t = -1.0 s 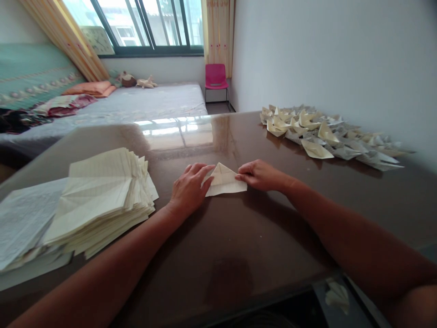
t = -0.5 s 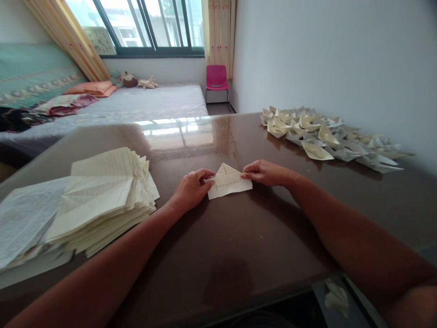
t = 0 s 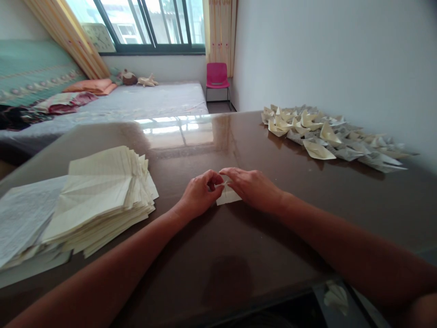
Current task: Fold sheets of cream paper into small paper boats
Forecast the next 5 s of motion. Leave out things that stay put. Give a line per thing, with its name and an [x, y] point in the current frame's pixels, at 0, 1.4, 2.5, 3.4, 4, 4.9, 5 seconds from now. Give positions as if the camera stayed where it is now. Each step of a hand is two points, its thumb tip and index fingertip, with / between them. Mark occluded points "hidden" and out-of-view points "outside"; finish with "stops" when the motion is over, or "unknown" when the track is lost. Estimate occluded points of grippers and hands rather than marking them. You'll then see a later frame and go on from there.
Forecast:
folded cream paper sheet: [228, 192] [232, 194] [233, 194] [229, 194] [220, 183] [229, 183] [225, 185]
left hand: [222, 187]/[221, 185] [225, 190]/[222, 191] [224, 190]/[222, 192] [221, 188]/[217, 192] [208, 169]/[211, 173] [223, 194]/[226, 188] [220, 194]/[218, 182]
right hand: [230, 183]/[220, 176] [229, 183]/[227, 185] [231, 183]/[230, 187] [225, 190]/[219, 184] [237, 182]/[234, 186] [243, 187]/[237, 182] [244, 186]/[240, 186]

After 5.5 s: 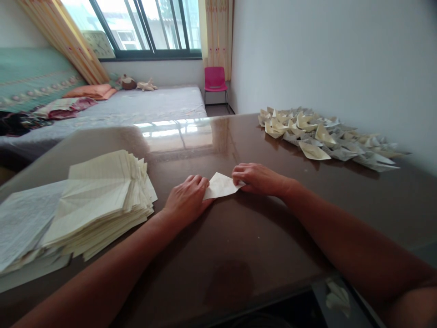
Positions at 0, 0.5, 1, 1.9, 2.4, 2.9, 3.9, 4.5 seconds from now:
left hand: [212, 197]/[207, 189] [216, 195]/[215, 197] [211, 185]/[212, 188] [212, 186]/[215, 182] [217, 193]/[228, 185] [215, 192]/[225, 185] [213, 195]/[228, 189] [214, 201]/[221, 195]
right hand: [243, 187]/[239, 187] [241, 187]/[237, 189] [235, 178]/[237, 181] [233, 178]/[236, 177] [233, 178]/[236, 176] [233, 181]/[230, 182] [232, 182]/[230, 182] [243, 188]/[231, 190]

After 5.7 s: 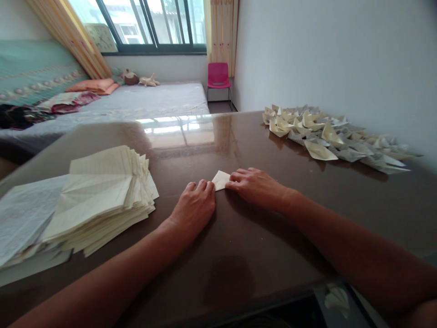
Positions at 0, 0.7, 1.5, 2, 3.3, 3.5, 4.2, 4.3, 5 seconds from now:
folded cream paper sheet: [221, 180] [224, 180] [223, 190] [219, 192] [213, 206] [212, 206] [211, 208] stops
left hand: [210, 198]/[213, 193] [211, 195]/[216, 190] [218, 190]/[221, 187] [214, 186]/[220, 181] [215, 188]/[214, 190] [218, 188]/[219, 189] [218, 191]/[217, 193] stops
right hand: [235, 190]/[229, 188] [236, 179]/[232, 172] [232, 187]/[232, 191] [232, 188]/[231, 190] [231, 189]/[228, 193] [230, 188]/[227, 189] [230, 188]/[228, 190] [230, 188]/[228, 190] [227, 196]/[227, 195]

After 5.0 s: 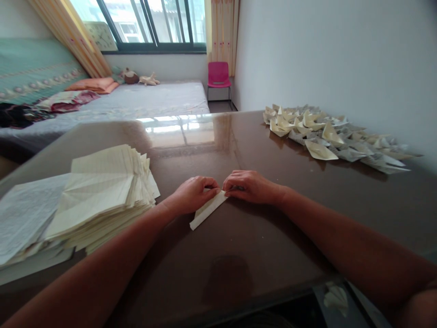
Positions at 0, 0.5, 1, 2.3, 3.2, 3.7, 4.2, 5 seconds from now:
left hand: [220, 189]/[218, 194] [223, 196]/[221, 192] [224, 190]/[222, 192] stops
right hand: [228, 195]/[228, 194] [229, 189]/[229, 191] [229, 186]/[225, 186] [226, 187]/[230, 189] [226, 193]/[231, 195] stops

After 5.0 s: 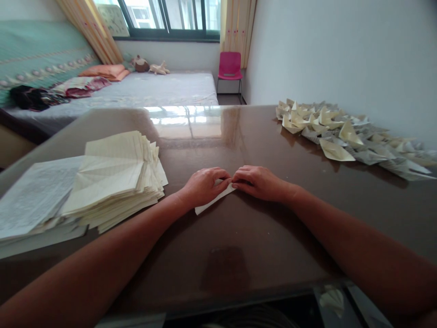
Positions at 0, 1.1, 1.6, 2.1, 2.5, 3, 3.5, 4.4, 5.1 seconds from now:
folded cream paper sheet: [218, 196] [233, 172] [240, 172] [236, 171] [238, 173] [238, 176] [238, 177] [239, 180] [247, 187]
left hand: [231, 180]/[230, 183] [225, 173]/[221, 171] [232, 173]/[228, 173] [222, 157]/[227, 168] [230, 174]/[231, 176] [234, 177]/[233, 180] [232, 178]/[232, 178] [230, 179]/[227, 185] [233, 173]/[224, 182]
right hand: [234, 186]/[235, 186] [245, 179]/[247, 181] [239, 178]/[235, 170] [240, 175]/[241, 172] [239, 177]/[238, 171] [236, 178]/[236, 172] [238, 181]/[234, 175] [236, 180]/[233, 178] [236, 172]/[234, 175]

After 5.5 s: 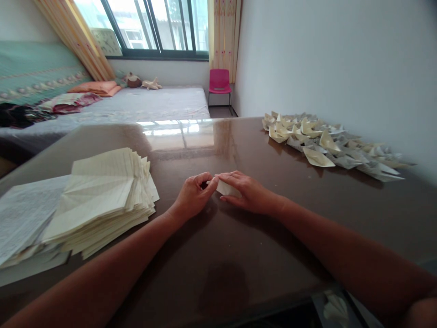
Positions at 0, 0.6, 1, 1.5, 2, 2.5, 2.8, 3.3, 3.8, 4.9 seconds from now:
left hand: [218, 179]/[208, 192] [225, 188]/[220, 191] [226, 188]/[222, 191] [225, 190]/[227, 187] [222, 189]/[223, 191] [221, 193]/[221, 195] [220, 192]/[219, 188] [211, 195]/[216, 192] [219, 200]/[219, 200] [224, 205]/[225, 205]
right hand: [223, 201]/[213, 178] [226, 198]/[212, 179] [227, 196]/[212, 181] [228, 195]/[212, 181] [225, 197]/[212, 181] [233, 192]/[219, 174] [229, 190]/[219, 182] [237, 194]/[230, 193] [239, 197]/[231, 196] [235, 195]/[224, 188]

